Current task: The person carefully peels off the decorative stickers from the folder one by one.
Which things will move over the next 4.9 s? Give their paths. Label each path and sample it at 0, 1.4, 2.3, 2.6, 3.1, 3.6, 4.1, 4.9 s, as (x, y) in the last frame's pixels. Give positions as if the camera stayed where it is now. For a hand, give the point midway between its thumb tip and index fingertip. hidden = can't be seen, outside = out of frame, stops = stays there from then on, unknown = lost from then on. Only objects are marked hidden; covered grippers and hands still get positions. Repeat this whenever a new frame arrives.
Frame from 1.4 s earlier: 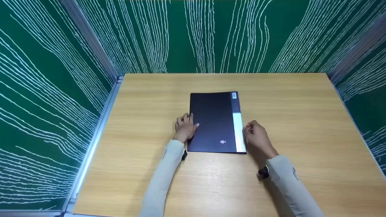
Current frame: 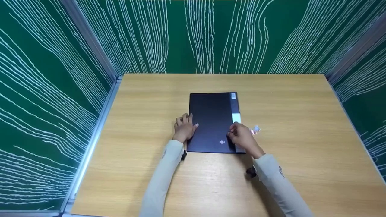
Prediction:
right hand: (237, 131) (231, 136) (232, 140) stops

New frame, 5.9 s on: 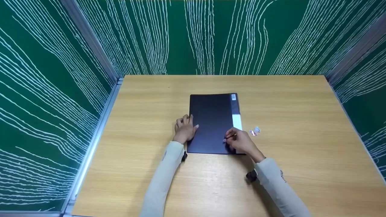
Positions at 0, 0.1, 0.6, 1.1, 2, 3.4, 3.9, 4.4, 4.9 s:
small pink sticker: (224, 140) (225, 140) (228, 138) (236, 132) (250, 125) (251, 124) (251, 124) (251, 124) hidden
right hand: (234, 138) (234, 137) (238, 136) (248, 131) (261, 124) stops

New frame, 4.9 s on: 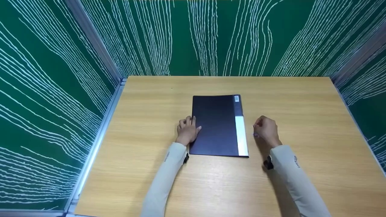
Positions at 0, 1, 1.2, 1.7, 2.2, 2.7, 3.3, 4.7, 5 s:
black folder: (218, 125) (218, 125) (218, 125) (217, 125) (218, 125) (218, 126) (219, 124) (220, 118) (222, 117)
left hand: (206, 120) (208, 120) (208, 121) (209, 120) (209, 121) (209, 121) (209, 120) (209, 106) (212, 101)
right hand: (264, 124) (255, 123) (253, 124) (251, 125) (251, 125) (251, 125) (249, 123) (247, 112) (248, 111)

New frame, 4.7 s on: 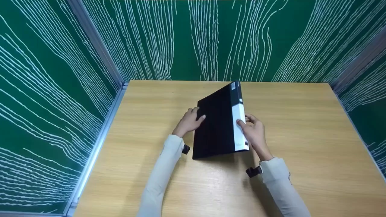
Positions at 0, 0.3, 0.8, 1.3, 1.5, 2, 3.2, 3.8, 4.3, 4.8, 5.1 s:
black folder: (220, 122) (223, 121) (227, 119) (230, 116) (231, 116) (230, 115) (230, 116) (229, 120) (228, 122) stops
left hand: (210, 110) (213, 106) (219, 98) (221, 93) (223, 91) (226, 87) (235, 83) (233, 90) (229, 94) (225, 95) (224, 98)
right hand: (247, 116) (248, 115) (252, 111) (253, 106) (251, 105) (247, 104) (239, 104) (233, 108) (229, 111) (225, 114) (225, 116)

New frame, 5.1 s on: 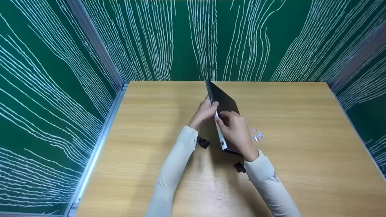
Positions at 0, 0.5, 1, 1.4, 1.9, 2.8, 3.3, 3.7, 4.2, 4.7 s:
black folder: (227, 121) (228, 124) (227, 127) (226, 128) (225, 130) stops
left hand: (224, 97) (220, 103) (216, 107) (214, 109) (214, 113) (212, 117) stops
right hand: (226, 115) (242, 122) (248, 134) (251, 139) (253, 144) (250, 146) (246, 146) (244, 146) (239, 144) (235, 142)

